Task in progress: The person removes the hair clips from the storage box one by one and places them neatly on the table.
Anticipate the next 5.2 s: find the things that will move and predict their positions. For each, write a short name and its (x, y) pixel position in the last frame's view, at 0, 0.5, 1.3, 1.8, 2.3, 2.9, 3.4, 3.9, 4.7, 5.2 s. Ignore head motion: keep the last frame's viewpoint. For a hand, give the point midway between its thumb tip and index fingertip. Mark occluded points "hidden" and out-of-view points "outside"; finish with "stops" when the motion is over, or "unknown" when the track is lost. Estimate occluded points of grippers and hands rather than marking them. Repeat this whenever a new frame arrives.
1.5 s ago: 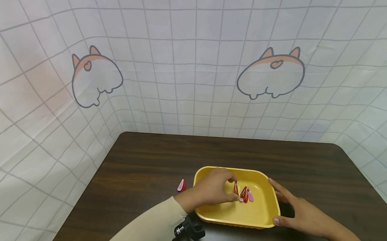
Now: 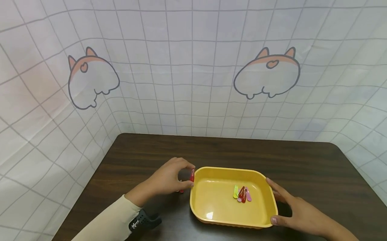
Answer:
red hair clip: (192, 175) (183, 177) (175, 183) (174, 186) stops
left hand: (194, 174) (184, 175) (177, 180) (177, 183) (177, 183) (182, 176) (191, 177) (202, 179) (220, 184) (229, 189)

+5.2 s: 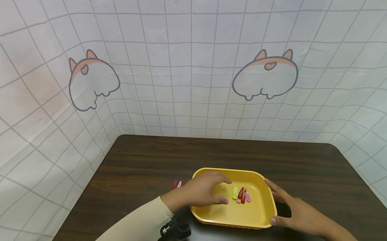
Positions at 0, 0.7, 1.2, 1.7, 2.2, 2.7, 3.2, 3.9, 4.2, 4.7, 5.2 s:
yellow hair clip: (235, 193) (235, 193) (235, 193) (235, 193) (235, 193) (235, 192) (235, 193) (235, 193) (234, 193) (233, 191) (226, 188)
left hand: (228, 188) (237, 193) (237, 191) (235, 190) (235, 189) (236, 189) (235, 191) (234, 192) (233, 192) (233, 190) (227, 185)

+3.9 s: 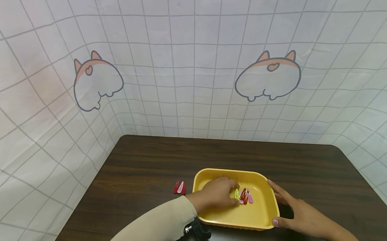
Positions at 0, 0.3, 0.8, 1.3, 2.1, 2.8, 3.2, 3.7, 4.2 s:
yellow hair clip: (237, 194) (236, 194) (236, 192) (228, 188) (207, 182) (194, 181) (189, 180) (182, 180) (176, 182)
left hand: (237, 193) (236, 193) (236, 191) (229, 186) (209, 181) (196, 179) (191, 178) (184, 178) (179, 179)

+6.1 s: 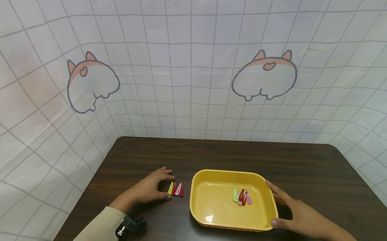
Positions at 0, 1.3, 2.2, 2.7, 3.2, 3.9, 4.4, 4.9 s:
left hand: (174, 185) (200, 180) (220, 184) (229, 187) (234, 188) (235, 188) (234, 190) (235, 192)

